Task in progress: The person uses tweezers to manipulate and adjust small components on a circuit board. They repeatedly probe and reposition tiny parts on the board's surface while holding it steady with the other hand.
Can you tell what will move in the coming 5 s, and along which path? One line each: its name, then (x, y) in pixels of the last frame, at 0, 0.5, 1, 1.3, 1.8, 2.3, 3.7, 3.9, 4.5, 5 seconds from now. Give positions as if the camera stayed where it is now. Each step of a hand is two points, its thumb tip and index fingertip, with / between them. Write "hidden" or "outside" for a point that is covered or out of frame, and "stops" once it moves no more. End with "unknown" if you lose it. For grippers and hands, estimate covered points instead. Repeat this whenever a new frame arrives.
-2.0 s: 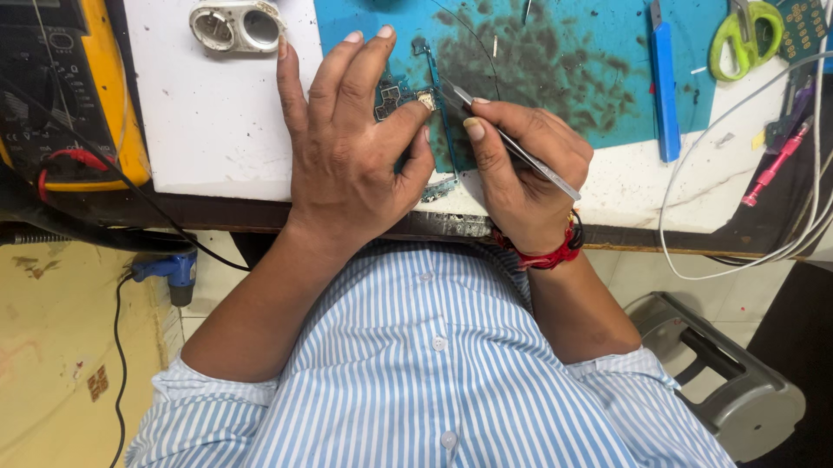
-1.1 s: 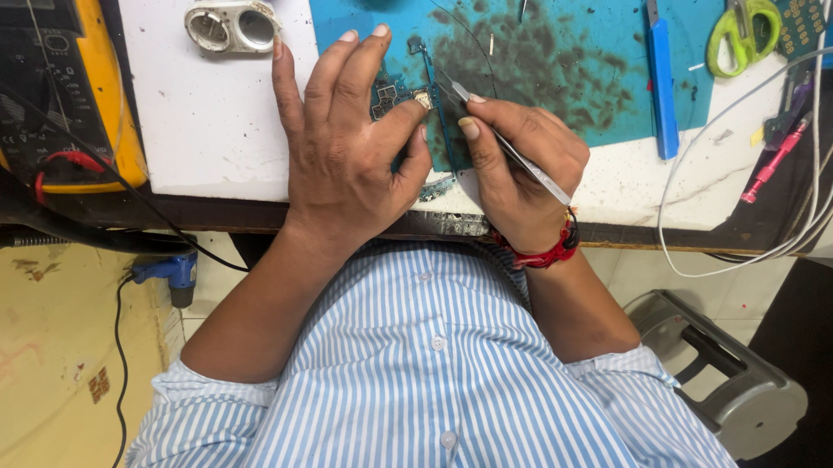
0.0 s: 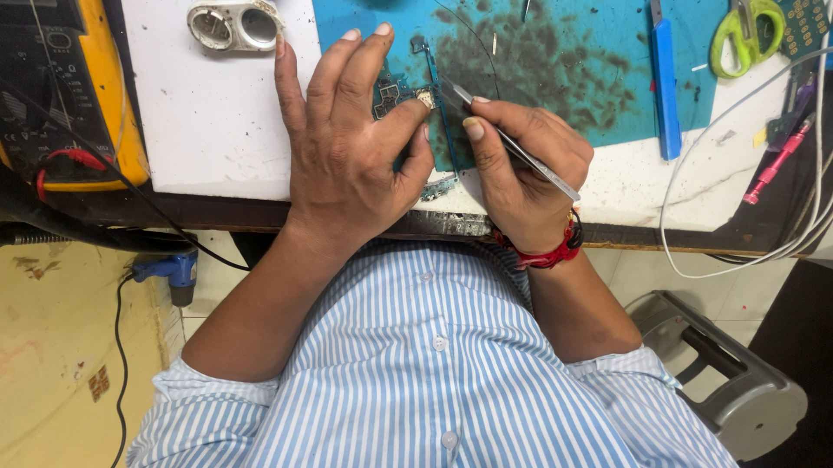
metal tweezers: (514, 144) (515, 147) (514, 146) (513, 146) (514, 146) (515, 146) (521, 148) (520, 145) (527, 150) (556, 145)
left hand: (415, 134)/(413, 121) (413, 134)/(413, 119) (416, 134)/(414, 120) (417, 132)/(414, 119) (415, 132)/(413, 118) (414, 132)/(414, 117) (413, 133)/(413, 118) (417, 135)/(413, 119) (422, 138)/(413, 120) (452, 177)/(409, 157)
right hand: (470, 120)/(478, 101) (472, 121)/(479, 105) (469, 122)/(478, 105) (467, 122)/(479, 103) (470, 120)/(478, 103) (476, 120)/(479, 105) (480, 124)/(484, 114) (479, 123)/(485, 110) (489, 124)/(496, 115) (528, 127)/(536, 113)

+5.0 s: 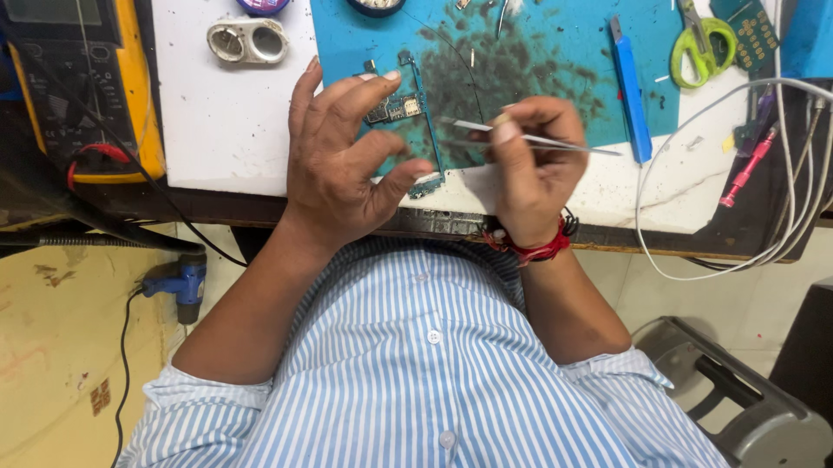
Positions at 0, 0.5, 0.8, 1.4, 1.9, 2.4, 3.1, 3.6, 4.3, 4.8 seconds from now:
metal tweezers: (531, 140) (550, 106) (541, 103) (542, 102) (540, 99) (540, 105) (497, 134) (489, 140) (488, 148) (486, 146)
blue phone circuit board: (400, 108) (400, 108) (401, 105) (407, 108) (420, 111) (418, 100) stops
left hand: (436, 171)/(397, 155) (410, 132)/(399, 103) (397, 120)/(382, 54) (391, 148)/(387, 59) (451, 172)/(379, 68) (445, 153)/(403, 85) (404, 120)/(385, 118) (429, 159)/(396, 116) (431, 154)/(400, 109) (428, 151)/(398, 107)
right hand: (505, 124)/(512, 112) (543, 97)/(545, 70) (517, 101)/(531, 69) (516, 99)/(531, 66) (525, 97)/(534, 60) (521, 109)/(534, 77) (450, 111)/(464, 94) (447, 115)/(458, 103) (449, 122)/(458, 112) (449, 124)/(457, 111)

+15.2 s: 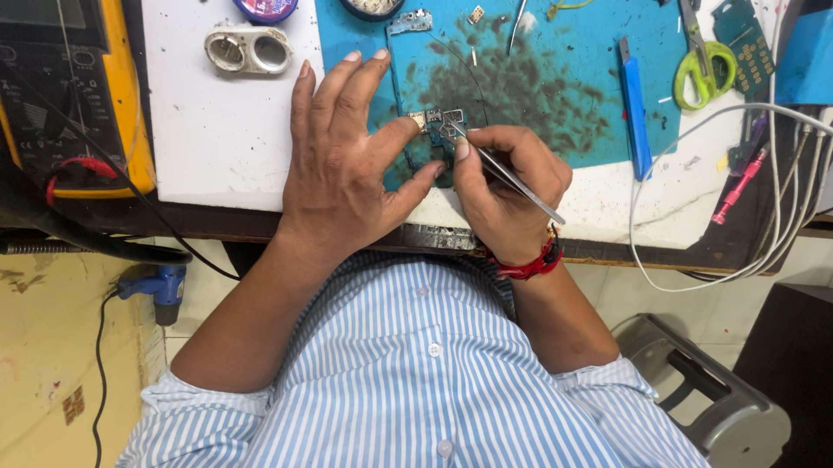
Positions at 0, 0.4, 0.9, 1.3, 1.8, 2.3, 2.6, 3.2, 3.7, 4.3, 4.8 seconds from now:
metal tweezers: (506, 173) (505, 174) (510, 171) (511, 173) (503, 160) (518, 151) (498, 171) (554, 143) (520, 150) (522, 156) (528, 158)
left hand: (437, 170)/(409, 131) (437, 170)/(405, 131) (437, 169)/(406, 128) (436, 168)/(406, 128) (428, 169)/(417, 154) (443, 213)/(391, 200) (436, 188)/(408, 176) (465, 160)/(417, 58) (437, 166)/(406, 74) (435, 163)/(409, 90) (435, 161)/(409, 95)
right hand: (466, 142)/(477, 134) (467, 144)/(476, 137) (470, 136)/(482, 130) (473, 142)/(483, 137) (463, 160)/(492, 129) (502, 141)/(525, 128) (464, 178)/(474, 159) (527, 127)/(551, 115) (473, 130)/(482, 120) (476, 131)/(488, 125) (478, 132)/(489, 129)

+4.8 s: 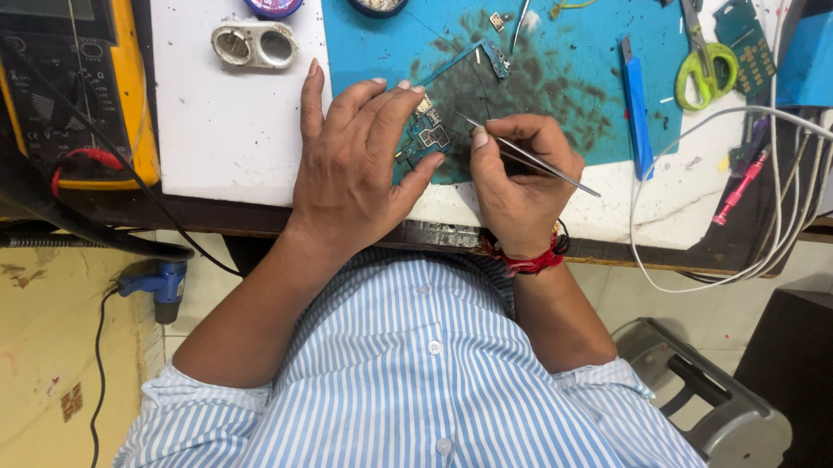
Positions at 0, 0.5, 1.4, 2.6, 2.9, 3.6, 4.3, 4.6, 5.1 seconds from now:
metal tweezers: (531, 156) (527, 158) (509, 160) (507, 164) (509, 164) (501, 171) stops
right hand: (482, 130)/(493, 127) (479, 133)/(490, 130) (462, 137)/(474, 132) (461, 141)/(472, 131) stops

